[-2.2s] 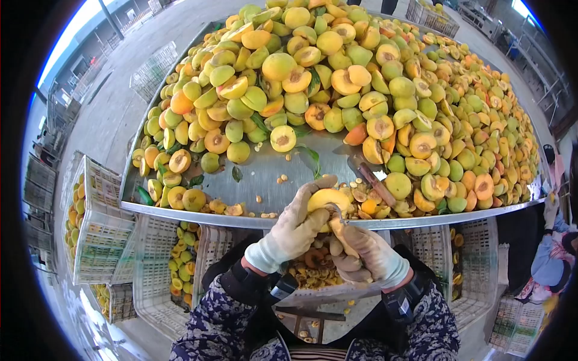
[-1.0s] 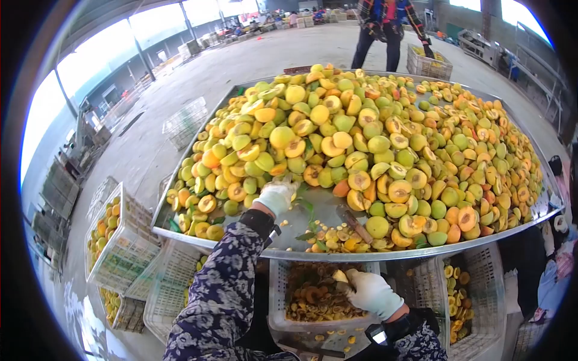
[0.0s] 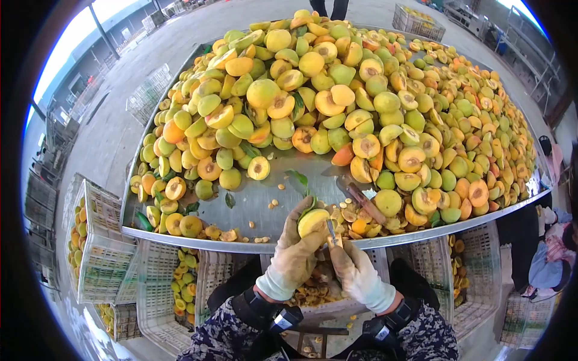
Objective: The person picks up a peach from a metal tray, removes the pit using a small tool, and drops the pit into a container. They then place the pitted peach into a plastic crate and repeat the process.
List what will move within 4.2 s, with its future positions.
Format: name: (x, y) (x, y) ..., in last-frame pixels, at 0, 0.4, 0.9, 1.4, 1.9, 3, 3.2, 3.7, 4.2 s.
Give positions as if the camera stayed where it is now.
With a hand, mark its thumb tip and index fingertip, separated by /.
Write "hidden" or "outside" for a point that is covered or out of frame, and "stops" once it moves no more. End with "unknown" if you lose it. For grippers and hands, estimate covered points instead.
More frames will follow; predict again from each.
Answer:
pitting tool with light wooden handle: (333, 238) (328, 235) (331, 237) (330, 245) (329, 240) (295, 198) stops
pitting tool with dark brown handle: (363, 201) (363, 201) (363, 201) (363, 201) (363, 201) (311, 231) (318, 230) (317, 243) (322, 244)
yellow-green peach half: (314, 224) (315, 225) (319, 226) (317, 230) (311, 225) (286, 220) (295, 220) (308, 227) (317, 228)
left hand: (316, 233)/(308, 201) (318, 234)/(314, 204) (320, 234)/(321, 210) (313, 236)/(318, 208) (309, 235)/(306, 203) (291, 233)/(281, 200) (302, 232)/(290, 200) (312, 234)/(312, 208) (317, 241)/(319, 220)
right hand: (330, 254)/(322, 252) (325, 250)/(325, 237) (331, 251)/(325, 258) (327, 257)/(321, 268) (322, 258)/(319, 254) (305, 249)/(316, 237) (312, 247)/(324, 240) (317, 260)/(326, 249) (321, 260)/(330, 252)

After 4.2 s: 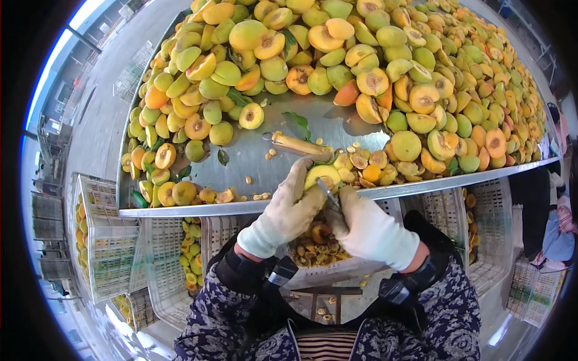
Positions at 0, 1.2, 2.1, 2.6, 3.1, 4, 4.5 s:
pitting tool with light wooden handle: (297, 145) (297, 145) (297, 145) (286, 133) (320, 205) (342, 186) (329, 190)
pitting tool with dark brown handle: (330, 196) (330, 222) (366, 119) (359, 132) stops
yellow-green peach half: (322, 177) (309, 215) (238, 299) hidden hidden hidden hidden
orange blushed peach half: (184, 192) (184, 192) (184, 192) (184, 192) (199, 182) (317, 170) (313, 176)
left hand: (324, 192)/(325, 167) (303, 224)/(305, 180) (242, 301)/(232, 281) (153, 233)/(142, 220) (178, 197)/(204, 161) (323, 190)/(306, 141) (313, 192)/(310, 155)
right hand: (331, 216)/(340, 205) (307, 268)/(307, 255) (358, 132)/(367, 124) (294, 149)/(294, 133) (320, 228)/(315, 210) (335, 212)/(338, 199) (329, 214)/(338, 200)

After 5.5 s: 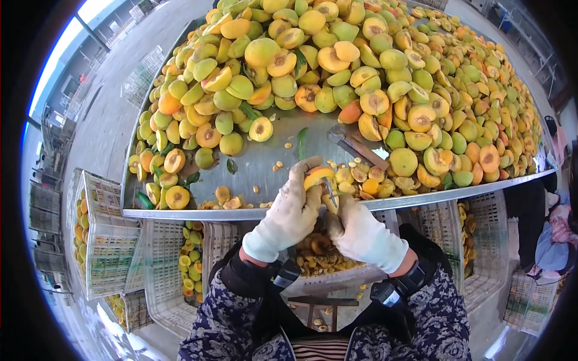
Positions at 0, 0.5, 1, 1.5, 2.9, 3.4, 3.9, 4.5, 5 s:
pitting tool with light wooden handle: (331, 199) (336, 199) (335, 206) (347, 220) (287, 325) (279, 337) (367, 170) (344, 193) (343, 200)
orange blushed peach half: (319, 179) (323, 178) (326, 186) (336, 190) hidden hidden hidden hidden hidden
golden peach half: (177, 198) (177, 198) (177, 198) (177, 198) (177, 198) (280, 192) (330, 176) (335, 181) (331, 183)
left hand: (316, 190)/(316, 162) (316, 188)/(317, 157) (321, 192)/(325, 168) (329, 197)/(332, 169) (161, 218)/(153, 221) (273, 204)/(263, 177) (319, 170)/(323, 153) (324, 189)/(326, 156) (327, 192)/(327, 165)
right hand: (329, 217)/(333, 209) (333, 222)/(339, 212) (335, 225)/(338, 216) (341, 233)/(337, 238) (329, 275)/(337, 260) (331, 233)/(330, 220) (363, 194)/(360, 195) (345, 217)/(352, 206) (337, 219)/(343, 212)

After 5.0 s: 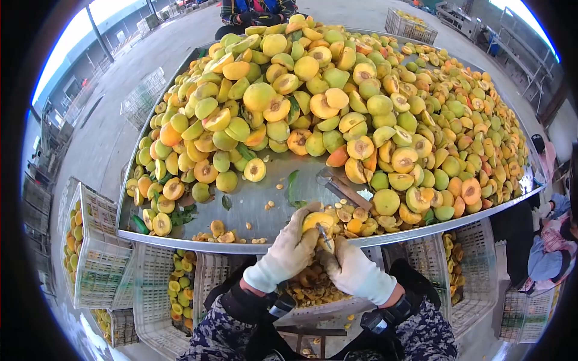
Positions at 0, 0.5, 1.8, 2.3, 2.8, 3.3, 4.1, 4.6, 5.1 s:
pitting tool with light wooden handle: (326, 241) (330, 253) (332, 251) (338, 239) (331, 240) (326, 235) hidden hidden hidden
pitting tool with dark brown handle: (348, 191) (348, 191) (348, 191) (348, 191) (348, 191) (348, 191) (342, 211) (316, 235) (322, 237)
pale yellow peach half: (163, 225) (163, 225) (189, 218) (314, 227) (317, 229) (316, 223) (278, 210) (301, 219) (310, 223)
left hand: (314, 232)/(314, 208) (314, 241)/(319, 214) (190, 226)/(167, 203) (308, 246)/(305, 207) (312, 242)/(309, 208) (316, 237)/(314, 207) (244, 211)/(273, 189) (291, 228)/(291, 198) (305, 225)/(306, 206)
right hand: (323, 255)/(328, 249) (343, 256)/(332, 279) (322, 262)/(331, 259) (328, 262)/(333, 254) (326, 261)/(333, 246) (323, 257)/(331, 243) (330, 222)/(336, 205) (316, 247)/(324, 236) (319, 253)/(328, 245)

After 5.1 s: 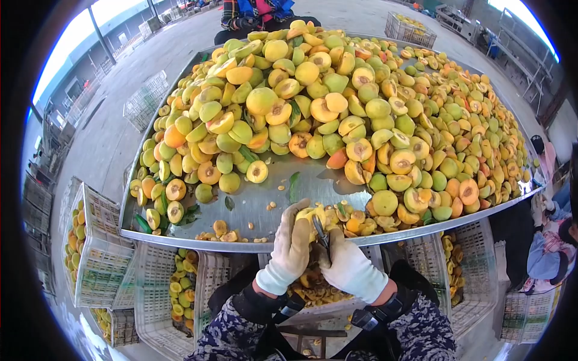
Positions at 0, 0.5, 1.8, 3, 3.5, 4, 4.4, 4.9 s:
pitting tool with light wooden handle: hidden hidden hidden (306, 224) (306, 224) (306, 224) (296, 218) (314, 249)
pitting tool with dark brown handle: (322, 235) (319, 242) (328, 247) (334, 279) (333, 279) (336, 187) (342, 196) (342, 196)
pale yellow peach half: (311, 221) (314, 227) (321, 229) (278, 295) (136, 296) hidden hidden hidden
yellow-green peach half: (153, 218) (153, 218) (153, 218) (153, 218) (153, 218) (155, 214) (108, 230) (258, 254)
left hand: (305, 223)/(306, 205) (303, 222)/(306, 210) (315, 236)/(318, 208) (276, 307)/(284, 283) (142, 299)/(124, 285) (154, 215)/(151, 205) (101, 227)/(101, 217) (220, 246)/(248, 226)
right hand: (319, 251)/(328, 243) (320, 254)/(329, 244) (328, 260)/(335, 250) (306, 311)/(312, 303) (310, 302)/(320, 304) (332, 203)/(338, 190) (295, 229)/(288, 217) (300, 277)/(307, 264)

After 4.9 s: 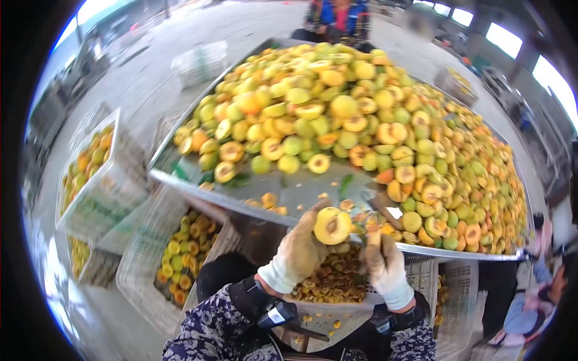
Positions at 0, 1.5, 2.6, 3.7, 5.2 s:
pitting tool with light wooden handle: (373, 234) (369, 237) (384, 237) (392, 260) (368, 229)
yellow-green peach half: (332, 226) (367, 222) (378, 226) (380, 233) hidden
yellow peach half: (225, 171) (225, 171) (225, 171) (225, 171) (356, 211)
left hand: (308, 208)/(329, 200) (367, 219)/(367, 206) (375, 230)/(380, 205) (379, 228)/(382, 213) (360, 214)/(358, 192)
right hand: (371, 248)/(367, 244) (374, 242)/(365, 251) (401, 237)/(376, 249) (403, 258)/(386, 280) (368, 239)/(372, 233)

